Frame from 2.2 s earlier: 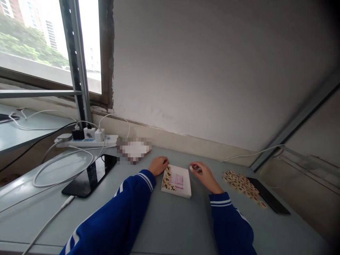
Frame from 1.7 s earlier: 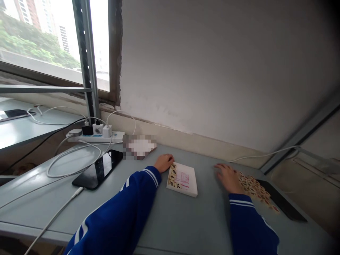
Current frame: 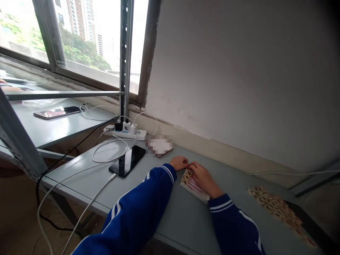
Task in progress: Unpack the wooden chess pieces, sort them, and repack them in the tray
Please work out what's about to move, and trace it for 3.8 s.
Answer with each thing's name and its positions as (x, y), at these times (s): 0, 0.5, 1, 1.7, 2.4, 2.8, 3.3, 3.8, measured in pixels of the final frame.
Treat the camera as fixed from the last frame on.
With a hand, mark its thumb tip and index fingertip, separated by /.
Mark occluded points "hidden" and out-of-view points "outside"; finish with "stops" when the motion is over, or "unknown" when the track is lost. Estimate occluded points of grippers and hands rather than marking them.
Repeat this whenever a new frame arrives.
round wooden chess piece: (190, 168) (201, 169) hidden hidden hidden hidden hidden hidden
right hand: (194, 173)/(188, 170) (203, 171)/(202, 168) (248, 186)/(249, 187) (195, 175)/(192, 171) (225, 175)/(222, 172) (191, 178)/(190, 173) (238, 185)/(239, 187) (186, 182)/(182, 176)

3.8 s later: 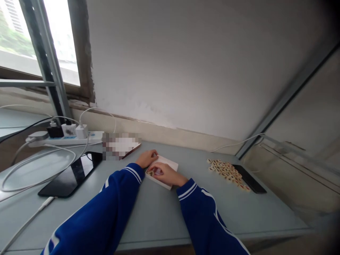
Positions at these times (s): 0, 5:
left hand: (158, 156)/(157, 156) (164, 162)/(164, 154)
right hand: (153, 177)/(148, 172) (171, 162)/(167, 158)

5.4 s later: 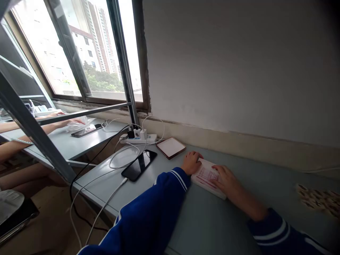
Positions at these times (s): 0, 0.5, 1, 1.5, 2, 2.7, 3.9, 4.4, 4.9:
folded paper chessboard with red lines: (209, 177) (209, 176) (244, 170) (241, 171) (238, 171) (216, 170) (205, 170) (214, 187) (214, 187)
left hand: (199, 161)/(202, 158) (200, 160)/(201, 159) (200, 160)/(199, 159) (191, 152)/(194, 154) (189, 150)/(194, 151) (198, 152)/(199, 154) (199, 165)/(197, 160) (196, 160)/(197, 158) (197, 157)/(198, 156)
right hand: (214, 178)/(212, 168) (211, 180)/(209, 169) (249, 170)/(254, 163) (246, 171)/(250, 164) (237, 172)/(238, 164) (214, 163)/(212, 155) (216, 167)/(214, 157) (252, 168)/(248, 164) unknown

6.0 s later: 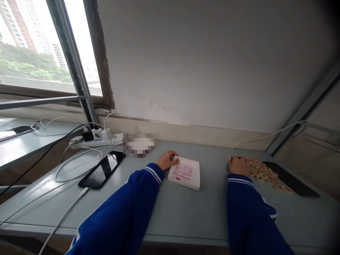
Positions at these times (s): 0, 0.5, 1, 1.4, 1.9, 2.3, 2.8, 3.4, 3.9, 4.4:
round wooden chess piece: (230, 159) (230, 158) (220, 161) (187, 156) (182, 160) stops
round wooden chess piece: hidden hidden hidden hidden hidden hidden hidden (224, 161) (189, 162) (186, 160)
left hand: (179, 163)/(178, 157) (179, 163)/(178, 158) (178, 163)/(178, 158) (178, 162)/(177, 157) (176, 162)/(178, 156) (177, 161)/(178, 156) (180, 162)/(179, 156) (177, 157)/(177, 155) (173, 156)/(177, 156) (172, 156)/(177, 156)
right hand: (233, 160)/(233, 159) (231, 160)/(230, 160) (222, 161)/(223, 162) (188, 158)/(187, 154) (186, 161)/(185, 162) (185, 163)/(183, 162) (192, 156)/(187, 155) (224, 161)/(228, 164) (189, 165)/(190, 161) (188, 161)/(189, 161)

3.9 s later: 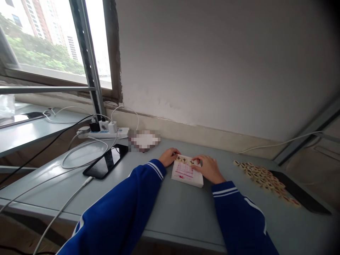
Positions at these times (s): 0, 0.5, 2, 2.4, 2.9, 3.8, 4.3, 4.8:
round wooden chess piece: hidden hidden hidden hidden hidden (187, 159) (178, 159) (181, 159)
right hand: (192, 165)/(193, 161) (192, 161)/(192, 161) (197, 162)/(195, 162) (204, 157)/(203, 158) (238, 168)/(236, 169) (186, 160)/(188, 158) (179, 163)/(179, 163) (232, 162)/(237, 158)

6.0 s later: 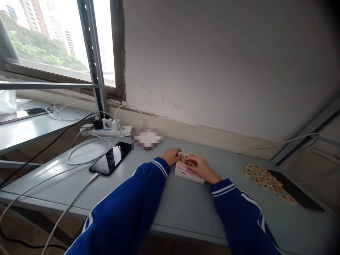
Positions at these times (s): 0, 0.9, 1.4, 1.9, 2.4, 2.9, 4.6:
round wooden chess piece: hidden hidden hidden (234, 170) (207, 154) (193, 162) (193, 163)
right hand: (188, 166)/(185, 161) (234, 161)/(234, 161) (252, 172)/(247, 174) (235, 168)/(236, 171) (207, 157)/(210, 156) (195, 166)/(195, 164) unknown

